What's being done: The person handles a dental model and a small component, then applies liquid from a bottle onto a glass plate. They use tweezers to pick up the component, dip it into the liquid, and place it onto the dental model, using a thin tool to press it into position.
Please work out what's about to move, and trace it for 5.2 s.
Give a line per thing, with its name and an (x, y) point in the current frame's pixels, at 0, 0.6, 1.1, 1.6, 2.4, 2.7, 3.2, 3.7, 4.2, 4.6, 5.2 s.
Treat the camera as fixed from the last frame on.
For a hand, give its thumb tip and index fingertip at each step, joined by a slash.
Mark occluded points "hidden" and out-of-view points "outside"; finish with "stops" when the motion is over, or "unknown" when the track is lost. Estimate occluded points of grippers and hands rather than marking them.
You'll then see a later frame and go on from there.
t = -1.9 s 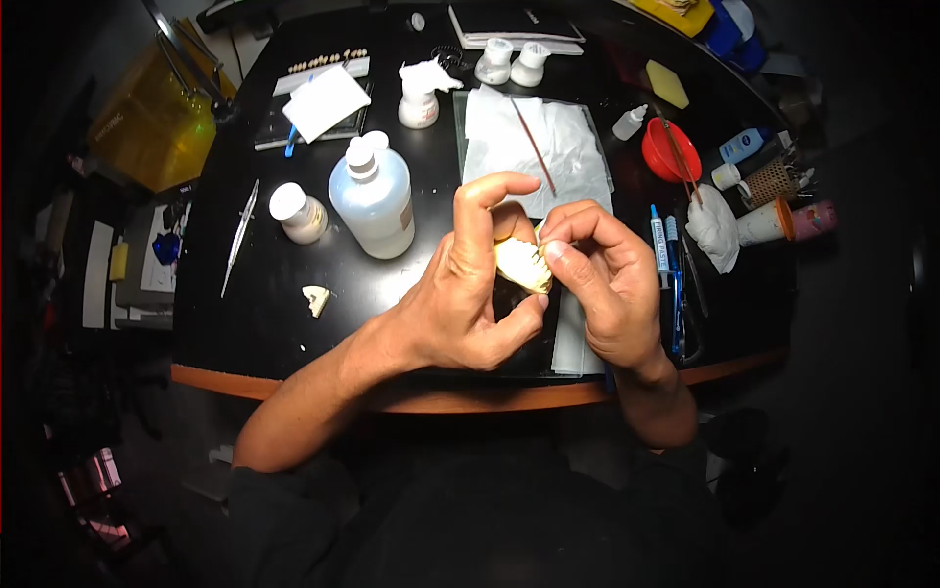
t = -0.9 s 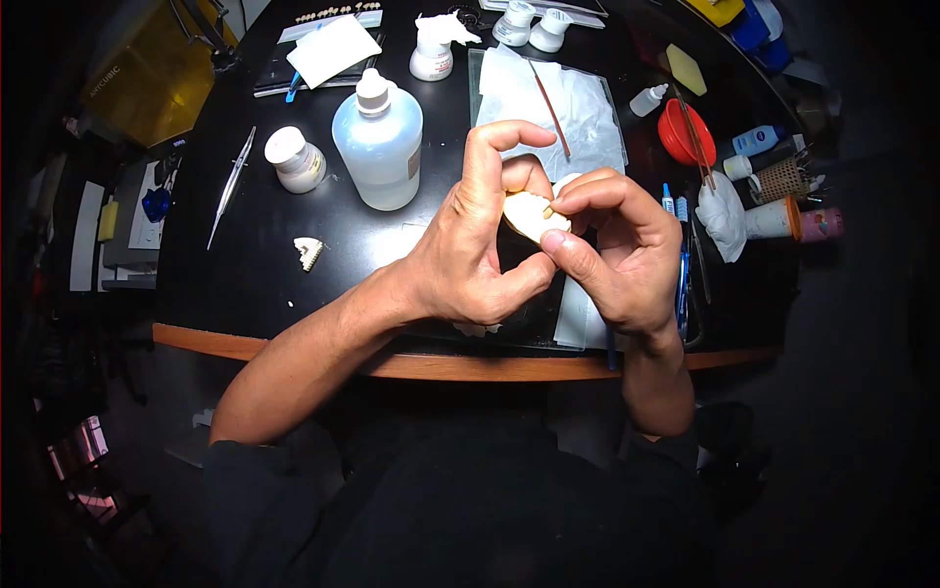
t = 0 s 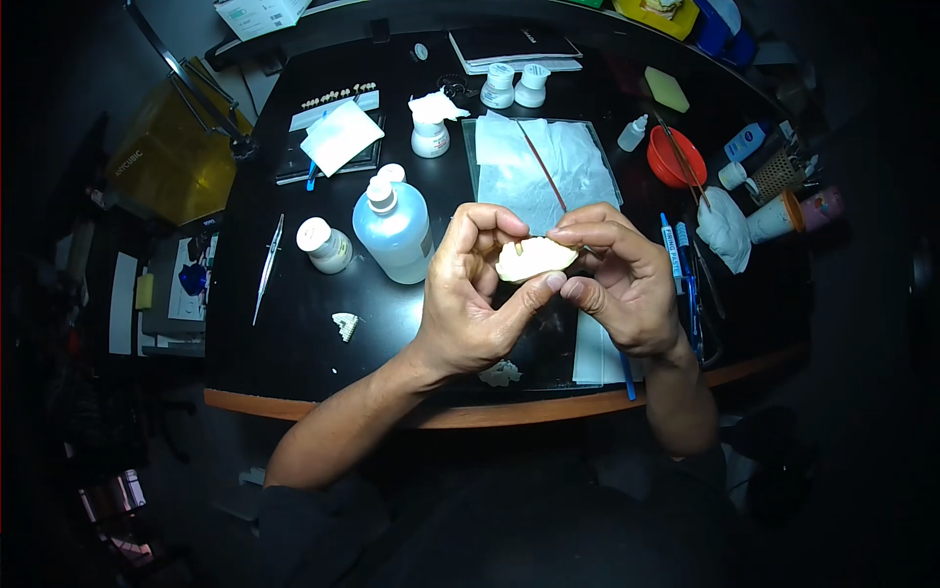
pale yellow dental arch model: (535, 259) (526, 259) (525, 260) (549, 267) (549, 264) (549, 264) (556, 253) (560, 256) (563, 258) (560, 260) (560, 268)
small dental crown: (519, 248) hidden hidden (542, 263) (536, 262) (545, 262) (561, 243) (565, 244) (564, 248) (560, 248) (563, 263)
left hand: (556, 280)/(523, 227) (553, 265)/(511, 249) (555, 271)/(507, 271) (559, 291)/(528, 255) (565, 295)/(527, 263) (564, 291)/(532, 257) (560, 285)/(543, 233) (560, 284)/(549, 231) (559, 287)/(550, 239) (565, 289)/(549, 239) (561, 293)/(550, 257)
right hand: (561, 290)/(552, 241) (558, 275)/(542, 236) (556, 272)/(541, 240) (576, 280)/(568, 250) (577, 272)/(566, 249) (581, 274)/(572, 249) (595, 269)/(578, 244) (594, 279)/(569, 246) (590, 284)/(569, 252) (595, 280)/(569, 243) (592, 286)/(566, 252)

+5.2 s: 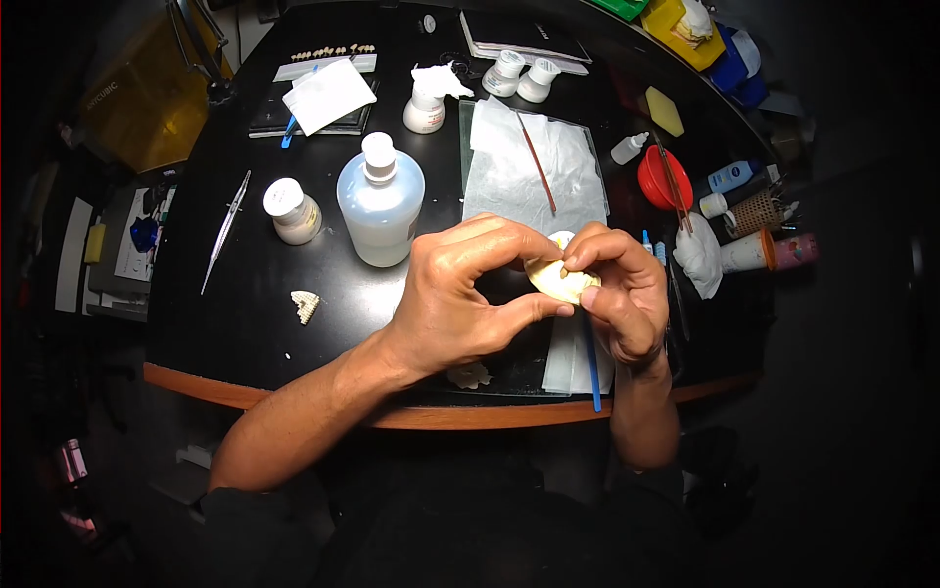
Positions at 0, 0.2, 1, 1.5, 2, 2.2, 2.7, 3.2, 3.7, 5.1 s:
pale yellow dental arch model: (561, 275) (566, 267) (570, 245) (565, 247) (560, 257) (560, 257) (588, 249) (568, 254) (561, 273) (564, 281)
small dental crown: (566, 270) hidden hidden hidden hidden hidden hidden (572, 244) (562, 262) (554, 299)
left hand: (558, 300)/(554, 262) (549, 286)/(544, 250) (541, 254)/(549, 222) (534, 248)/(549, 226) (532, 251)/(545, 233) (532, 251)/(546, 233) (547, 261)/(551, 205) (553, 278)/(563, 231) (570, 310)/(557, 255) (579, 332)/(537, 313)
right hand: (591, 298)/(570, 259) (564, 296)/(576, 242) (568, 283)/(594, 249) (571, 288)/(579, 259) (570, 291)/(573, 272) (572, 294)/(572, 274) (573, 286)/(605, 257) (606, 257)/(591, 226) (602, 257)/(577, 236) (582, 254)/(551, 239)

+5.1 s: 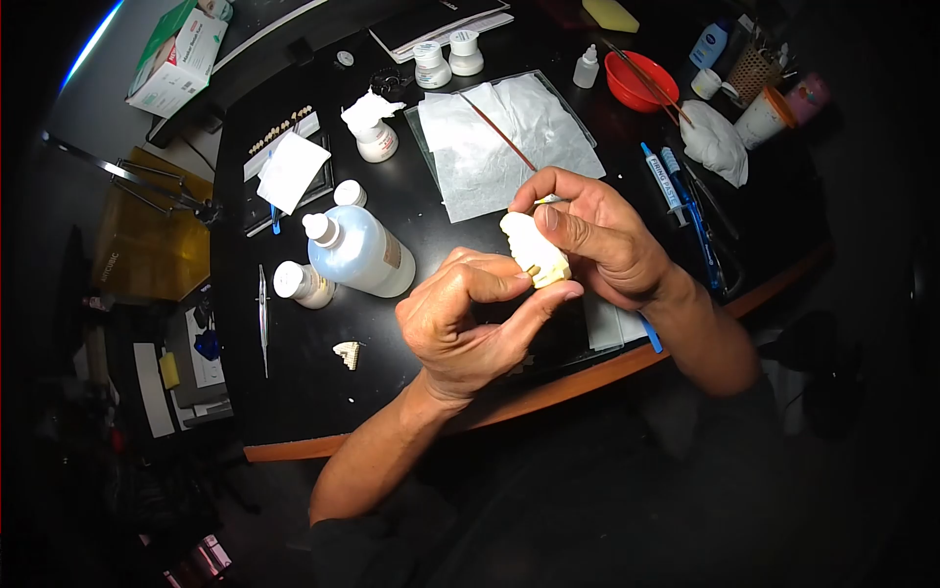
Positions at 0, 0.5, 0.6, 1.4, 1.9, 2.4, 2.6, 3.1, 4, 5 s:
pale yellow dental arch model: (536, 248) (536, 248) (535, 248) (544, 233) (545, 234) (543, 236) (543, 237) (542, 237) (544, 234) (549, 230)
left hand: (576, 293)/(518, 293) (573, 293)/(524, 292) (572, 292)/(523, 291) (535, 275)/(533, 261) (534, 276)/(535, 264) (533, 274)/(530, 264) (533, 274)/(530, 264) (534, 275)/(530, 266) (531, 273)/(532, 260) (538, 273)/(539, 265)
right hand: (540, 215)/(512, 211) (540, 213)/(513, 217) (540, 212)/(510, 216) (548, 211)/(528, 183) (549, 213)/(529, 185) (547, 216)/(531, 186) (547, 216)/(532, 186) (542, 221)/(530, 190) (544, 210)/(533, 189) (549, 212)/(540, 187)

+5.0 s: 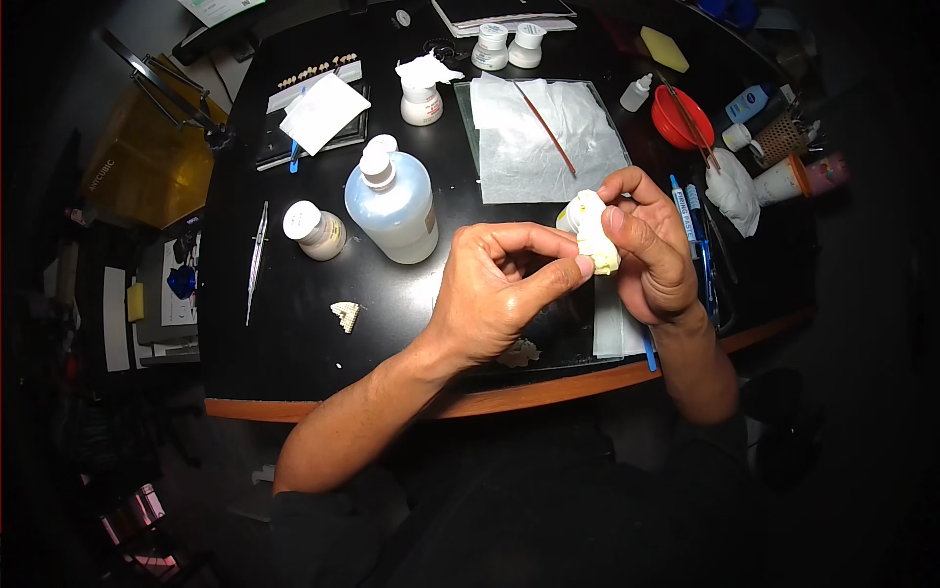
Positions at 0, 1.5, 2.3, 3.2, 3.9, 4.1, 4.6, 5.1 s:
pale yellow dental arch model: (592, 232) hidden outside stops
metal tweezers: (256, 262) (256, 262) (256, 262) (256, 262) (263, 216) (238, 238) (113, 414) (607, 176)
left hand: (583, 269)/(582, 262) (574, 260)/(577, 251) (575, 256)/(576, 244) (577, 270)/(573, 255) (570, 288)/(570, 275) (574, 290)/(576, 278) (570, 258)/(569, 245) (554, 237)/(551, 223)
right hand: (606, 214)/(598, 189) outside outside outside/(500, 586) (241, 284)/(245, 268) (243, 274)/(245, 259) (250, 464)/(158, 444) (625, 191)/(603, 187)

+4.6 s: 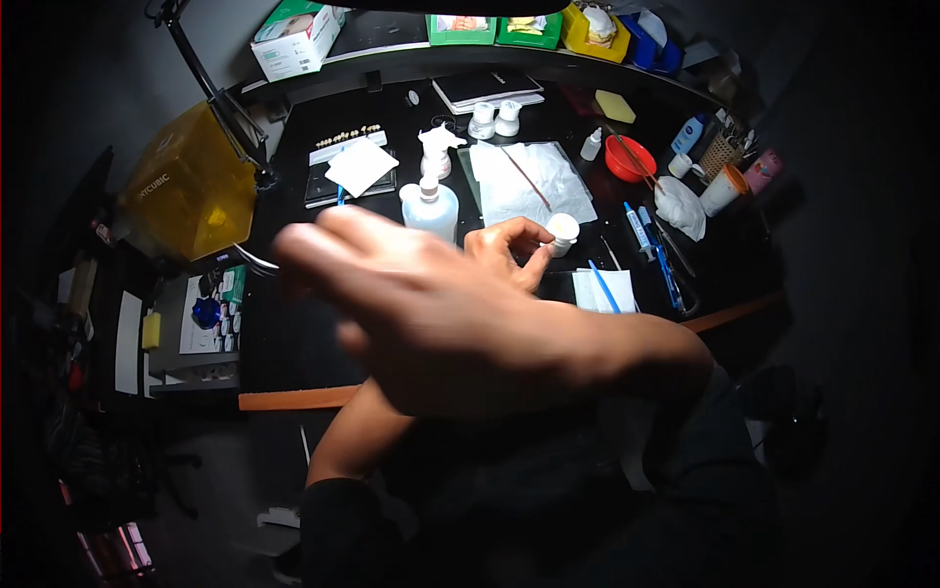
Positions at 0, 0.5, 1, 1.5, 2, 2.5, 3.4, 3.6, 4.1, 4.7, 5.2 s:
metal tweezers: (257, 262) (568, 195) (565, 240) (562, 234) (564, 234) (560, 234) (554, 229) (553, 230) stops
left hand: (550, 249)/(548, 241) (538, 239)/(535, 230) (541, 233)/(543, 225) (535, 226)/(536, 218) (532, 224)/(526, 216) (540, 230)/(539, 219) (535, 236)/(531, 228) stops
right hand: (359, 317)/(311, 268) (578, 198)/(565, 202) (557, 240)/(557, 240) (560, 236)/(560, 238) (561, 236)/(558, 241) (562, 233)/(553, 236) (558, 237)/(557, 221) (558, 239)/(555, 221) (557, 241)/(553, 221) (561, 247)/(551, 222) (565, 245)/(552, 221)

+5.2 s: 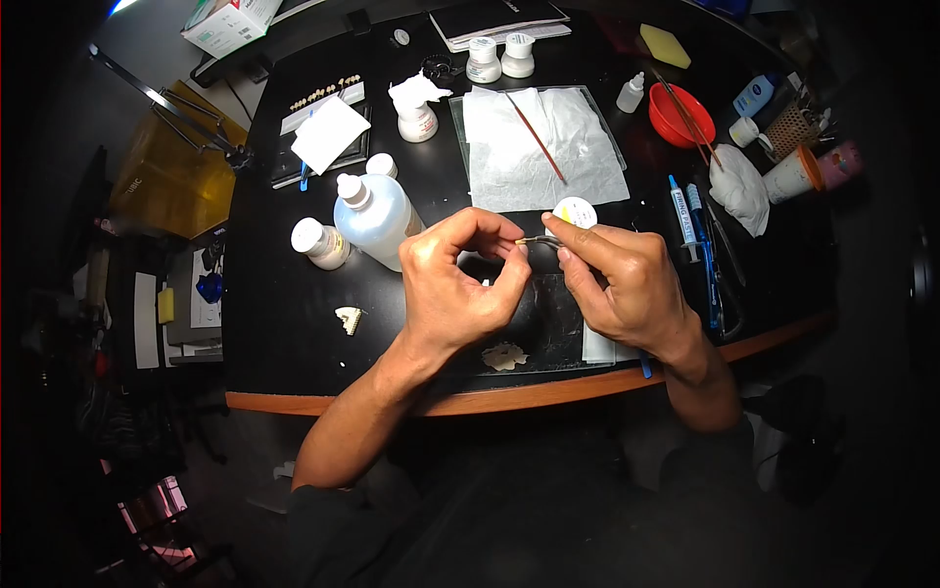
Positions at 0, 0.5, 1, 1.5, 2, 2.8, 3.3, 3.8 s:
small dental crown: (520, 241) (530, 234) (518, 227) (526, 209) (515, 261) hidden hidden (448, 201)
metal tweezers: (551, 241) (558, 247) (534, 241) (506, 219) (497, 262) (243, 236) (333, 242) (416, 236)
large translucent plastic bottle: (378, 219) (378, 219) (378, 219) (378, 219) (378, 219) (385, 229) (523, 306) (533, 329)
small white bottle cap: (348, 185) (348, 185) (348, 185) (348, 185) (348, 185) (299, 211) (433, 245) (485, 259)
left hand: (516, 247)/(512, 235) (528, 249)/(523, 227) (544, 251)/(539, 262) (496, 233)/(503, 237) (490, 272)/(473, 281) (321, 214)/(301, 185) (412, 258)/(412, 216) (476, 292)/(477, 247)
right hand: (568, 256)/(551, 219) (573, 257)/(551, 226) (557, 266)/(544, 182) (651, 175)/(630, 151) (619, 188)/(606, 169) (382, 281)/(360, 190) (490, 348)/(499, 251) (508, 374)/(515, 285)

